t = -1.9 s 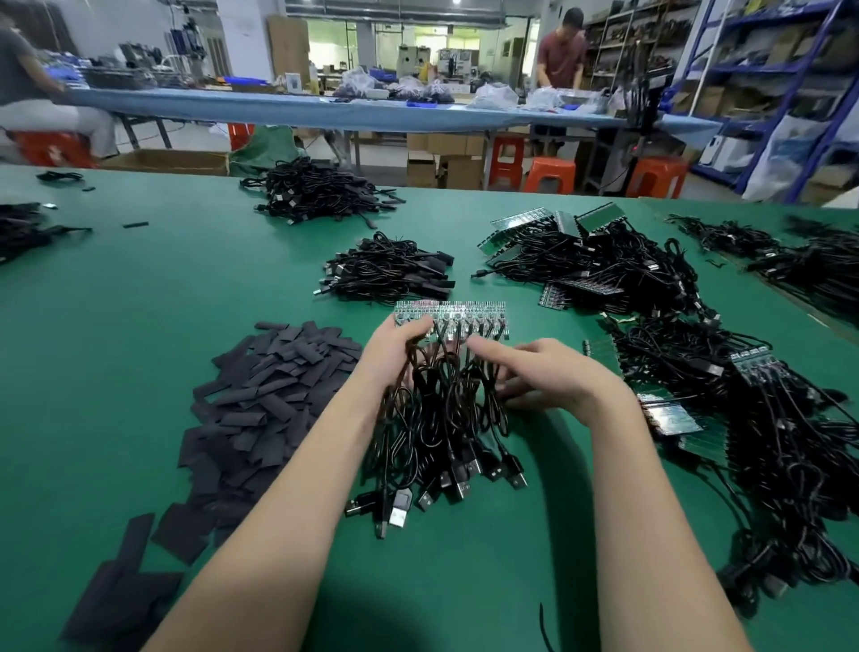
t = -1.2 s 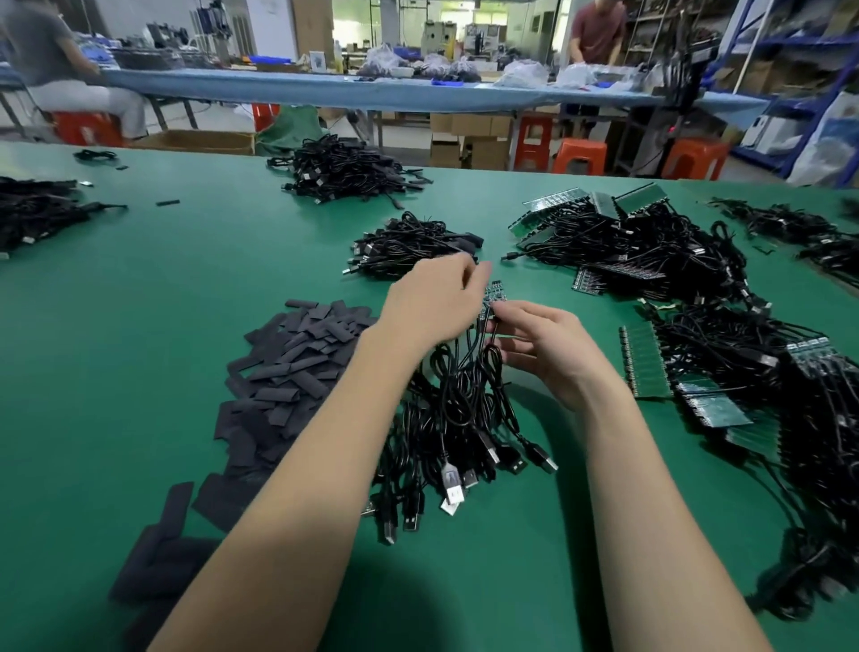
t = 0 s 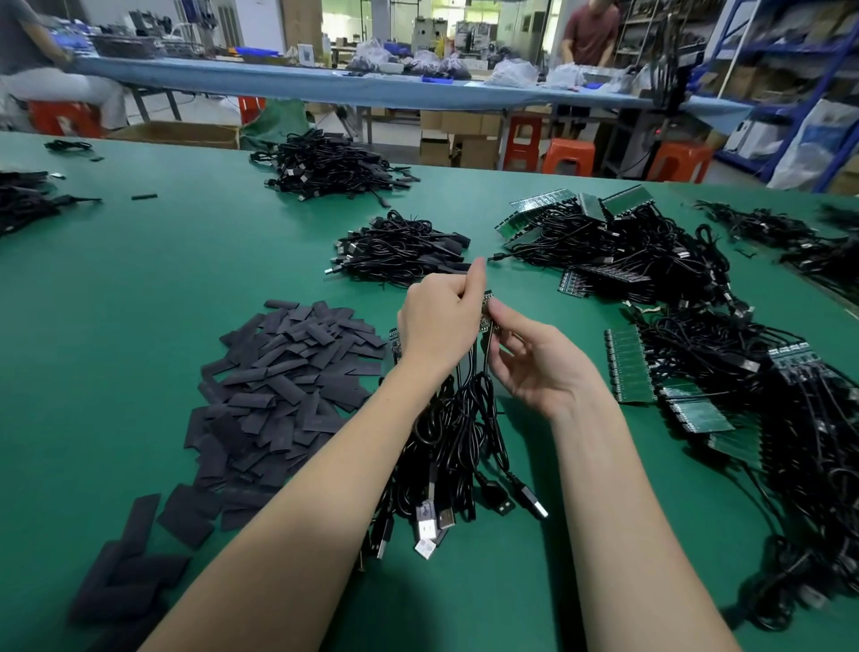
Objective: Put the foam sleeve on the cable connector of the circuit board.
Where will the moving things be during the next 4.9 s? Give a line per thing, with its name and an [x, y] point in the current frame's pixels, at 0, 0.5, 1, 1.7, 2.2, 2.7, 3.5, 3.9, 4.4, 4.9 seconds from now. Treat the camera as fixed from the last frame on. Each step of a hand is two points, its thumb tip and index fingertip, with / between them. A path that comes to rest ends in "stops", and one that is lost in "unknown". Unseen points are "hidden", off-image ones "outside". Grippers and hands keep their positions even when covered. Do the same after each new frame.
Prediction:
circuit board strip with black USB cables: [450, 423] [436, 451] stops
coiled black USB cable with small board: hidden [540, 381] [474, 381] hidden hidden [467, 382] stops
flat black foam sleeve: hidden hidden hidden hidden hidden [453, 272] [497, 289] [513, 302] [500, 300] [521, 290]
left hand: [479, 258]/[460, 320] [495, 268]/[496, 289] [480, 307]/[492, 300] unknown
right hand: [484, 307]/[489, 311] [525, 272]/[531, 279] [479, 285]/[482, 287] [384, 271]/[379, 275] [367, 326]/[368, 323] [450, 261]/[460, 267] [483, 303]/[494, 293] [502, 298]/[501, 291] [498, 287]/[496, 283] [506, 282]/[509, 281]

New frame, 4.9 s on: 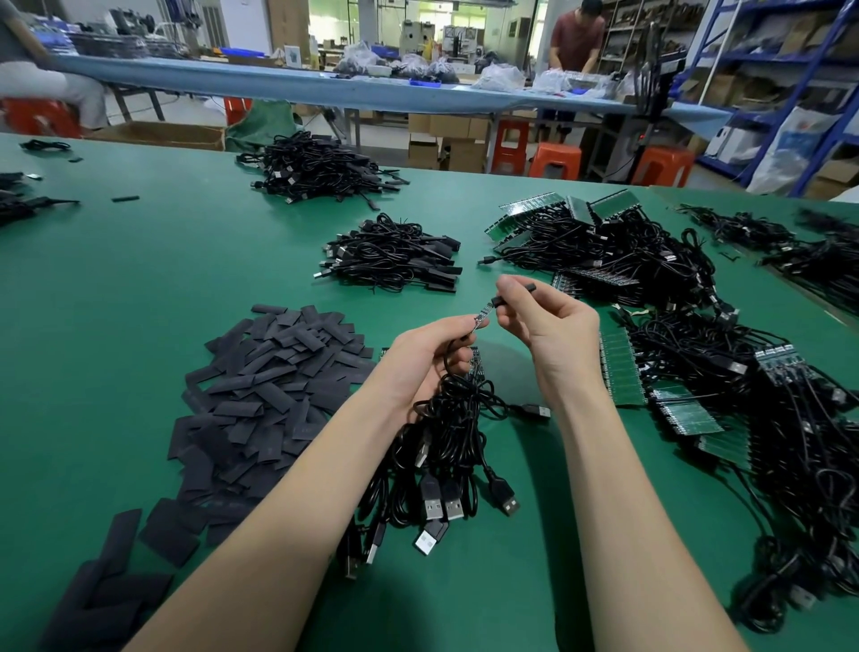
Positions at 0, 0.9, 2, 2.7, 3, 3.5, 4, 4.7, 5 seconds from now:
flat black foam sleeve: [514, 294] [509, 304] [512, 299] [513, 304] [513, 306] [508, 313] [504, 307] [501, 309] [496, 303]
left hand: [473, 320]/[485, 323] [473, 335]/[484, 329] [487, 330]/[487, 323] [486, 337]/[488, 330] [488, 339]/[489, 332] [491, 341]/[485, 333] [492, 335]/[487, 327] stops
right hand: [498, 286]/[501, 286] [483, 313]/[485, 310] [501, 303]/[495, 300] [506, 306]/[497, 302] [503, 312]/[494, 309] [494, 322]/[486, 318] [504, 303]/[489, 304] [498, 304]/[483, 305] [496, 292]/[494, 273]

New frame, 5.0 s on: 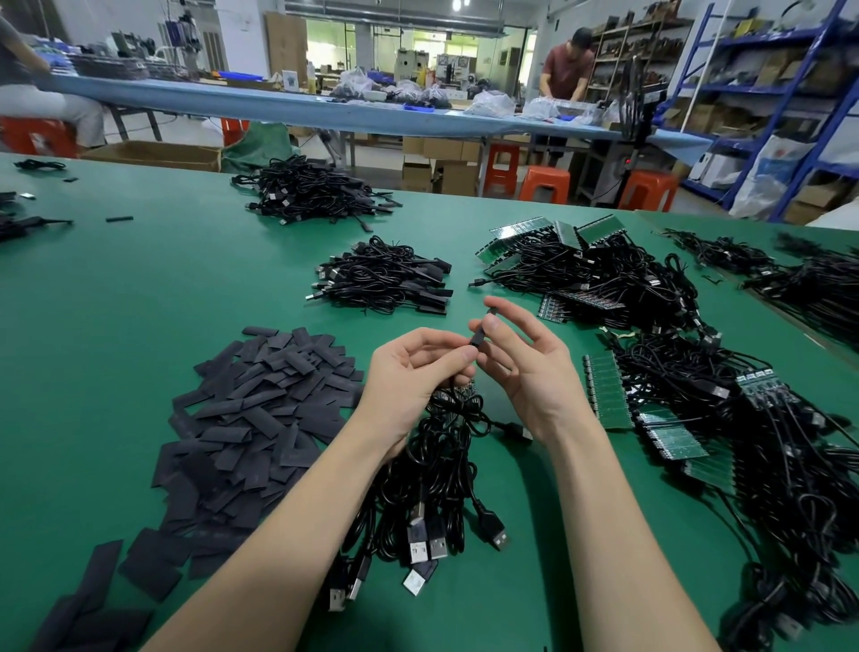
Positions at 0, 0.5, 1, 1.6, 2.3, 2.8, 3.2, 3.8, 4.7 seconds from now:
circuit board strip with black USB cables: [420, 483] [420, 483] [420, 483] [420, 483] [420, 483] [420, 483] [426, 464] [421, 455] [414, 476]
coiled black USB cable with small board: [454, 406] [454, 406] [460, 380] [436, 312] [390, 291] hidden hidden hidden hidden
flat black foam sleeve: [483, 331] [483, 329] [509, 318] [509, 313] [431, 295] stops
left hand: [476, 356]/[471, 347] [476, 356]/[472, 349] [491, 381]/[483, 366] [446, 318]/[432, 301] [375, 309]/[376, 297] [396, 314]/[391, 312] [446, 354]/[432, 372] [458, 304]/[434, 360] [455, 319]/[482, 363]
right hand: [484, 319]/[483, 299] [483, 321]/[483, 302] [512, 306]/[520, 292] [526, 309]/[525, 311] [478, 332]/[474, 333] [466, 340]/[460, 343] [467, 364]/[463, 366] [463, 353]/[461, 346] [510, 281]/[498, 260]

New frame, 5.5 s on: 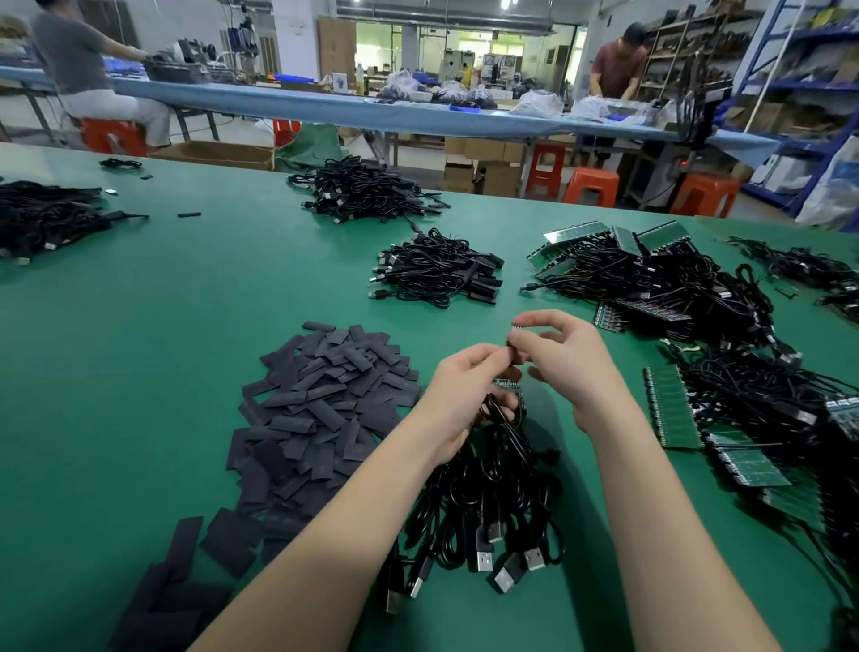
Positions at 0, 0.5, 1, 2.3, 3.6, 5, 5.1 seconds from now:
flat black foam sleeve: hidden hidden hidden [542, 329] [541, 338] [536, 345] [537, 347]
right hand: [513, 335]/[512, 322] [396, 374]/[402, 363] [440, 298]/[450, 304] [540, 327]/[540, 319] [533, 339]/[539, 333] [531, 345]/[521, 348] [535, 346]/[523, 347]

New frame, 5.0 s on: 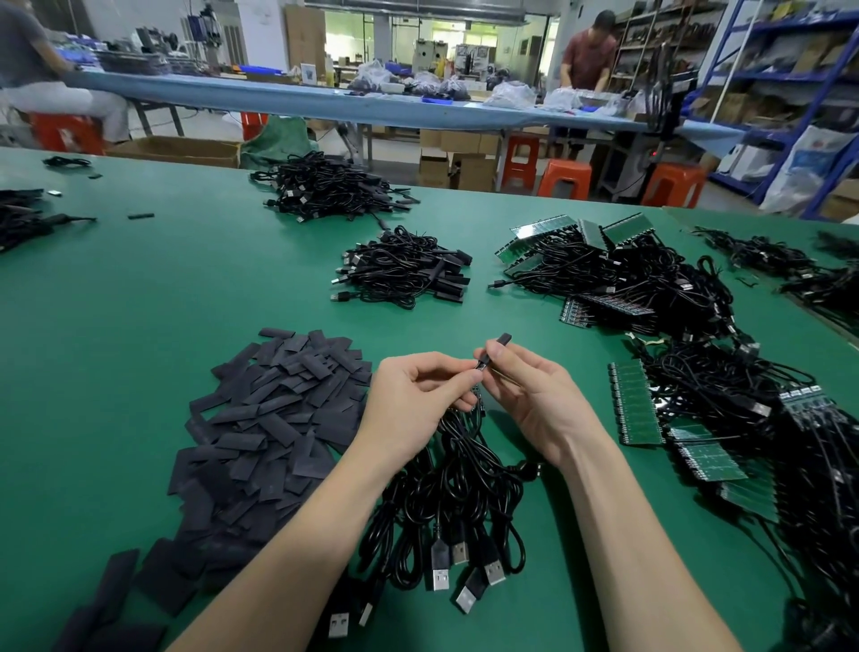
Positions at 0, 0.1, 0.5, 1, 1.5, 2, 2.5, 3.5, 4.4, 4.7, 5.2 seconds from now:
flat black foam sleeve: [497, 347] [497, 349] [502, 353] [496, 353] [499, 356] [499, 352] [488, 348] [495, 349] [491, 348] [488, 343] [479, 344]
left hand: [478, 377]/[479, 369] [479, 380]/[481, 371] [479, 375]/[480, 368] [479, 381]/[481, 372] [484, 381]/[484, 375] [484, 378]/[481, 364] [474, 375]/[469, 368] [478, 383]/[471, 380] [477, 379]/[469, 377] [472, 371]/[461, 372] [466, 363]/[459, 358]
right hand: [491, 348]/[483, 350] [495, 348]/[485, 349] [497, 355]/[489, 349] [489, 356]/[481, 354] [487, 359]/[480, 362] [488, 357]/[473, 344] [488, 344]/[481, 323] [486, 349]/[475, 350] [481, 353]/[468, 356] [475, 352]/[463, 353] [475, 339]/[474, 321]

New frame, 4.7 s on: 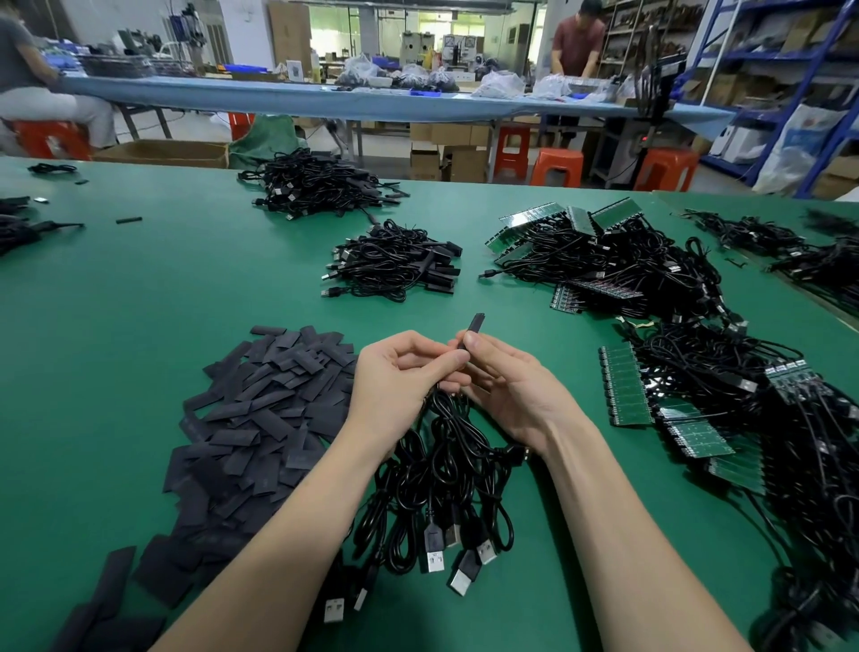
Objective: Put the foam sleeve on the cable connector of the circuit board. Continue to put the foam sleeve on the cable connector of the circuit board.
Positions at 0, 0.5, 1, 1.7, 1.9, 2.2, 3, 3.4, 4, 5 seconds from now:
circuit board strip with black USB cables: [427, 483] [427, 483] [427, 483] [427, 483] [427, 483] [427, 483] [418, 445] [416, 448] [420, 450] [439, 455]
coiled black USB cable with small board: [454, 423] [451, 416] [451, 417] [451, 418] [453, 417] [464, 407] [446, 280] [412, 275] hidden hidden
flat black foam sleeve: [472, 329] [466, 331] [465, 333] [468, 335] [473, 334] [500, 321] [441, 195] [459, 293] stops
left hand: [462, 359]/[451, 360] [455, 352]/[449, 346] [453, 354]/[448, 347] [455, 354]/[452, 348] [456, 350]/[456, 344] [486, 369]/[475, 364] [448, 253]/[446, 250] [409, 275]/[400, 260] [422, 325]/[403, 347] [456, 302]/[440, 352]
right hand: [462, 339]/[451, 341] [464, 328]/[462, 309] [465, 328]/[465, 308] [467, 327]/[469, 313] [473, 326]/[474, 312] [501, 313]/[507, 300] [464, 382]/[444, 371] [461, 363]/[442, 365] [444, 354]/[442, 356] [509, 328]/[500, 318]

